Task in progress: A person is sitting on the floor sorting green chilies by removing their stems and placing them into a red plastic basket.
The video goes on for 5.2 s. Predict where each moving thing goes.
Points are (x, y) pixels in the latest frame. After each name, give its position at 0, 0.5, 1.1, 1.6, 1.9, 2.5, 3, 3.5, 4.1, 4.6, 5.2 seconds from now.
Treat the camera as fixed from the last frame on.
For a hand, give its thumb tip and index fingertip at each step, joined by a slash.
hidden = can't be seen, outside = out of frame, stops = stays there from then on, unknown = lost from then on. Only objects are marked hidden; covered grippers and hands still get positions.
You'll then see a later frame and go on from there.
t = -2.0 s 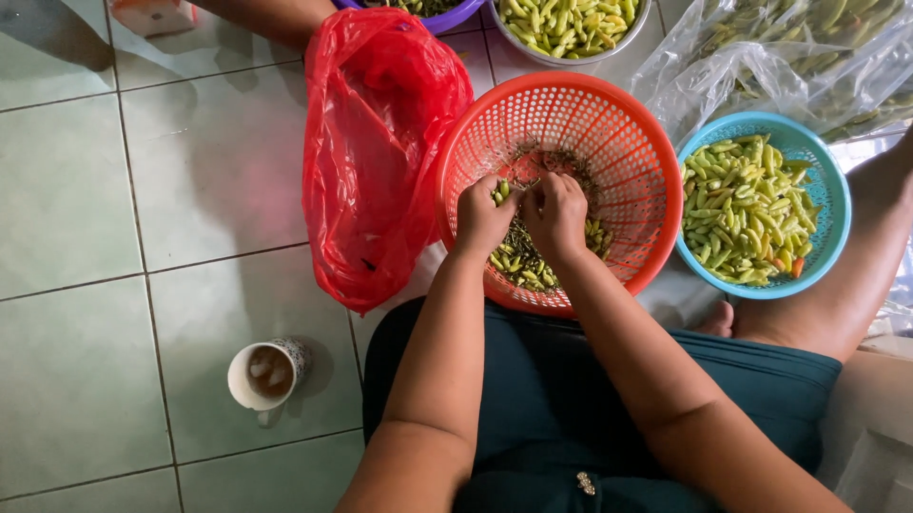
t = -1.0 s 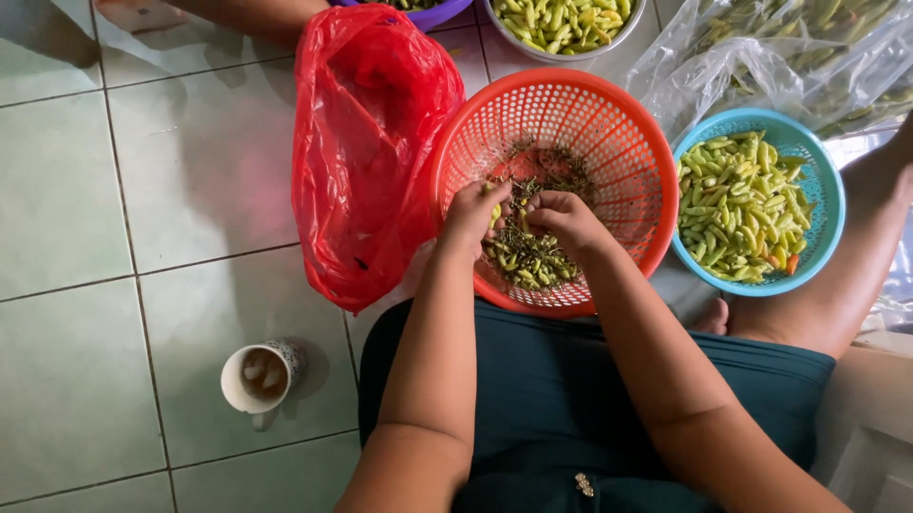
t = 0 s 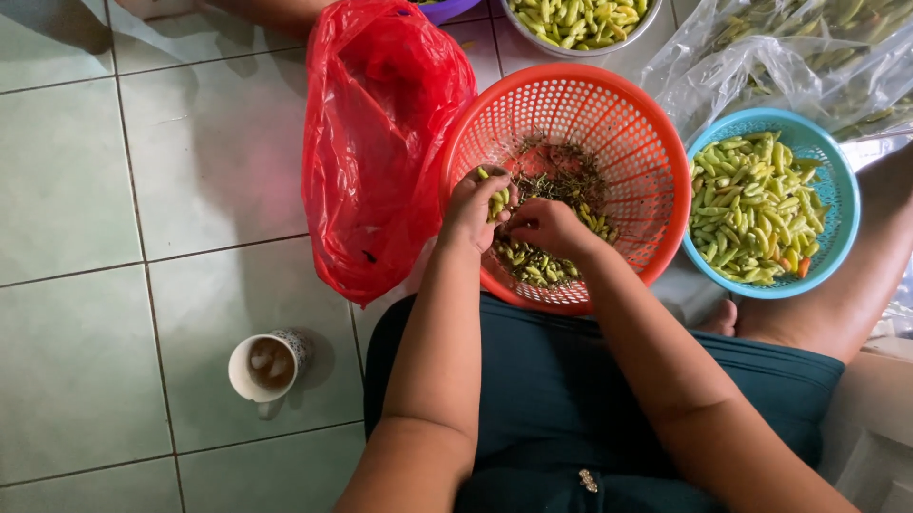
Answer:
handful of green chilies: (498, 202) (525, 202) (516, 196) (515, 204) (633, 200) hidden hidden hidden hidden hidden hidden
left hand: (508, 177)/(503, 174) (549, 214)/(543, 204) (536, 208)/(535, 198) (532, 198)/(525, 195) (648, 190)/(651, 192) (590, 195)/(580, 197) (564, 206)/(551, 203) (535, 202)/(531, 205) (555, 221)/(552, 216) (561, 226)/(560, 221) (571, 236)/(569, 234)
right hand: (515, 238)/(512, 232) (554, 204)/(564, 204) (560, 171)/(574, 180) (719, 162)/(708, 164) (864, 237)/(844, 238) (734, 223)/(733, 215) (626, 247)/(630, 243) (593, 202)/(595, 204) (578, 217)/(583, 206) (568, 223)/(570, 216) (579, 217)/(582, 219)

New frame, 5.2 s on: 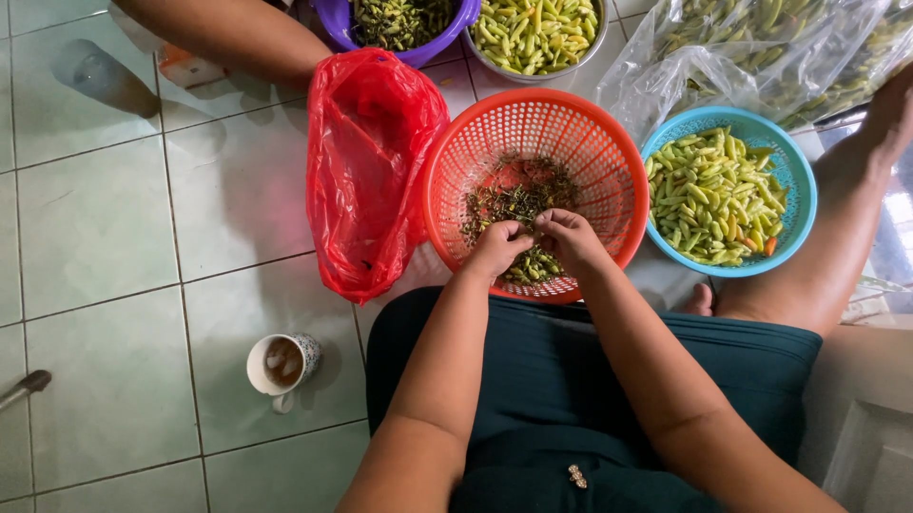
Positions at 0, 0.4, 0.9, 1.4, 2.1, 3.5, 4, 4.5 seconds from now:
left hand: (534, 241)/(533, 239) (528, 228)/(529, 233) (528, 237)/(526, 240) (526, 240)/(531, 242) (527, 224)/(526, 222) (509, 203)/(504, 189) (513, 210)/(511, 193) (511, 205)/(517, 187)
right hand: (534, 220)/(538, 222) (539, 220)/(545, 225) (549, 215)/(548, 206) (554, 210)/(555, 212) (528, 229)/(533, 226) unknown

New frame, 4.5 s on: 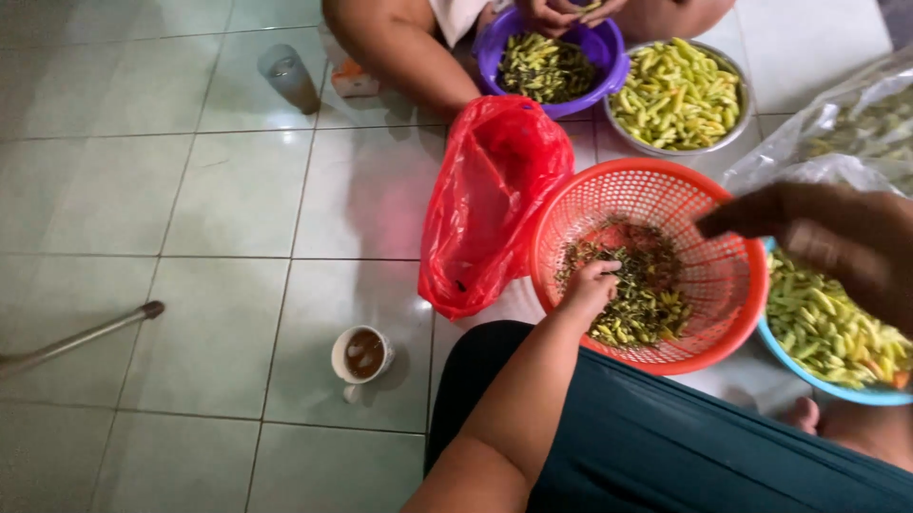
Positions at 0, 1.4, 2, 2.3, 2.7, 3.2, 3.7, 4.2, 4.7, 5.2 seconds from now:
handful of green chilies: hidden hidden (596, 290) (584, 284) (555, 272) (548, 265) (570, 292) (603, 298) (600, 294) (569, 297)
left hand: (612, 282)/(621, 268) (566, 270)/(573, 280) (607, 289)/(605, 288) (602, 281)/(600, 284) (562, 252)/(562, 258) (542, 247)/(544, 251) (578, 270)/(577, 283) (617, 298)/(617, 300) (616, 287)/(615, 297) (567, 277)/(571, 283)
right hand: (843, 173)/(727, 175) (623, 325)/(631, 316) (614, 281)/(619, 281) (603, 274)/(609, 275) (591, 272)/(594, 246) (561, 302)/(566, 302) (626, 285)/(626, 273) (628, 293)/(633, 294) (620, 290)/(627, 300) (603, 312)/(604, 295)

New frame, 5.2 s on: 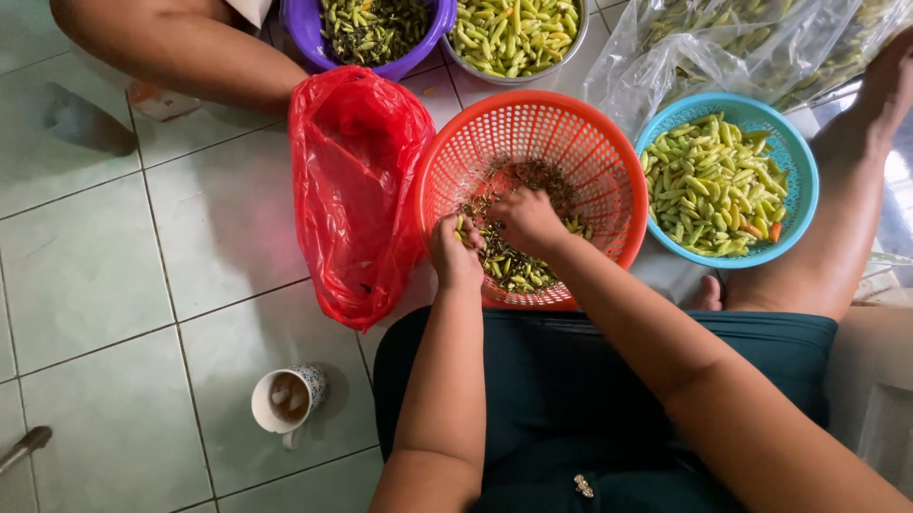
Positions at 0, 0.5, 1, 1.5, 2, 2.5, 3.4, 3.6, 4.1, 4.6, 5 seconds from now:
handful of green chilies: (464, 234) (468, 232) (495, 232) (476, 229) (466, 233) (501, 236) (480, 230) (466, 228) (459, 217) (460, 232) (476, 235)
left hand: (455, 214)/(460, 219) (460, 214)/(464, 219) (507, 217)/(504, 221) (477, 211)/(477, 213) (459, 214)/(460, 212) (501, 217)/(498, 223) (499, 222)/(492, 219) (483, 217)/(478, 213) (449, 206)/(452, 199) (449, 206)/(448, 210) (476, 217)/(474, 215)
right hand: (505, 234)/(500, 217) (501, 248)/(504, 243) (518, 221)/(520, 220) (501, 221)/(503, 215) (494, 279)/(495, 268) (515, 239)/(513, 235) (517, 224)/(522, 231) (502, 228)/(510, 232) (490, 257)/(494, 255) (488, 253)/(489, 251) (514, 237)/(514, 233)

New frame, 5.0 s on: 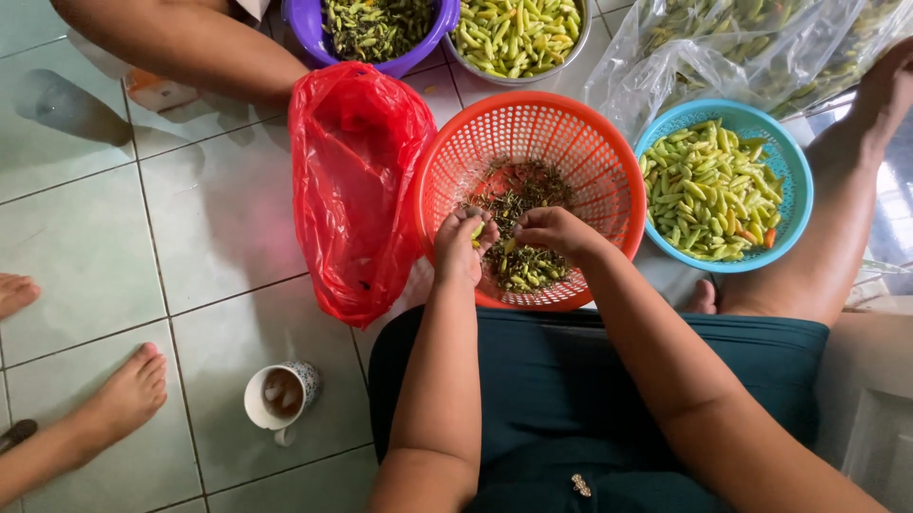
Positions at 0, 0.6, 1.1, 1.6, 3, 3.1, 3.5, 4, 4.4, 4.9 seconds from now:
handful of green chilies: (476, 231) (494, 234) (484, 232) (481, 236) (468, 229) (463, 233) (498, 247) (487, 231) (483, 230) (474, 235)
left hand: (478, 213)/(475, 212) (513, 227)/(508, 232) (485, 212)/(486, 204) (478, 215)/(478, 210) (460, 208)/(462, 199) (455, 208)/(456, 203) (511, 225)/(508, 229) (513, 228)/(506, 227) (504, 227)/(501, 226) (475, 218)/(474, 208)
right hand: (515, 235)/(515, 231) (512, 210)/(525, 221) (505, 259)/(508, 268) (517, 246)/(516, 225) (515, 270)/(511, 263) (512, 273)/(513, 268) (520, 227)/(524, 219) (514, 223)/(519, 220) (516, 213)/(521, 210) (540, 223)/(536, 219)

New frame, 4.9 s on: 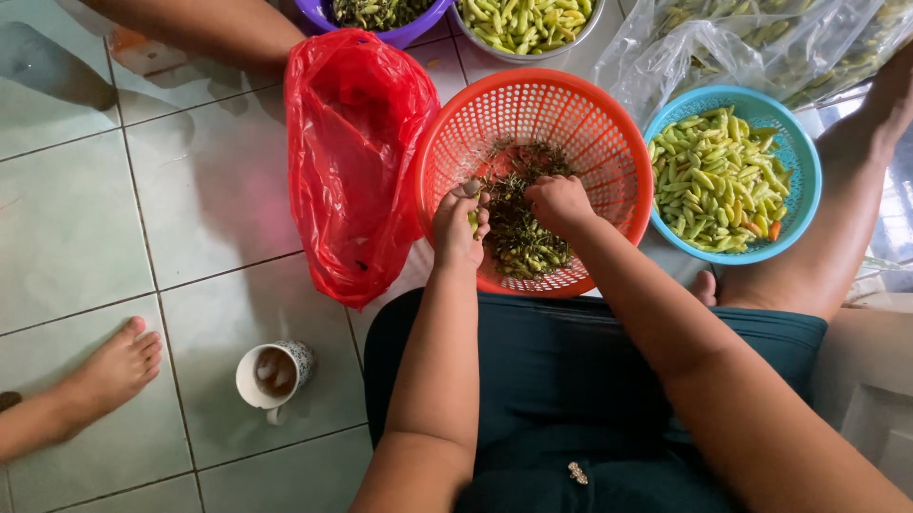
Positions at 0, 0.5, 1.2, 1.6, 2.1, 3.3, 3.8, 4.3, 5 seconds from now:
handful of green chilies: (472, 217) (483, 220) (487, 212) (470, 206) (447, 211) (456, 213) (459, 213) (472, 206) (498, 218)
left hand: (474, 199)/(473, 188) (488, 198)/(485, 198) (514, 204)/(507, 205) (493, 199)/(492, 199) (440, 186)/(441, 189) (453, 185)/(455, 185) (457, 184)/(458, 190) (495, 197)/(492, 198) (524, 222)/(520, 219)
right hand: (538, 206)/(535, 202) (535, 198)/(536, 202) (526, 203)/(532, 199) (492, 193)/(504, 195) (491, 211)/(490, 198) (524, 233)/(515, 232) (521, 236)/(520, 228) (533, 223)/(528, 218) (526, 209)/(532, 210)

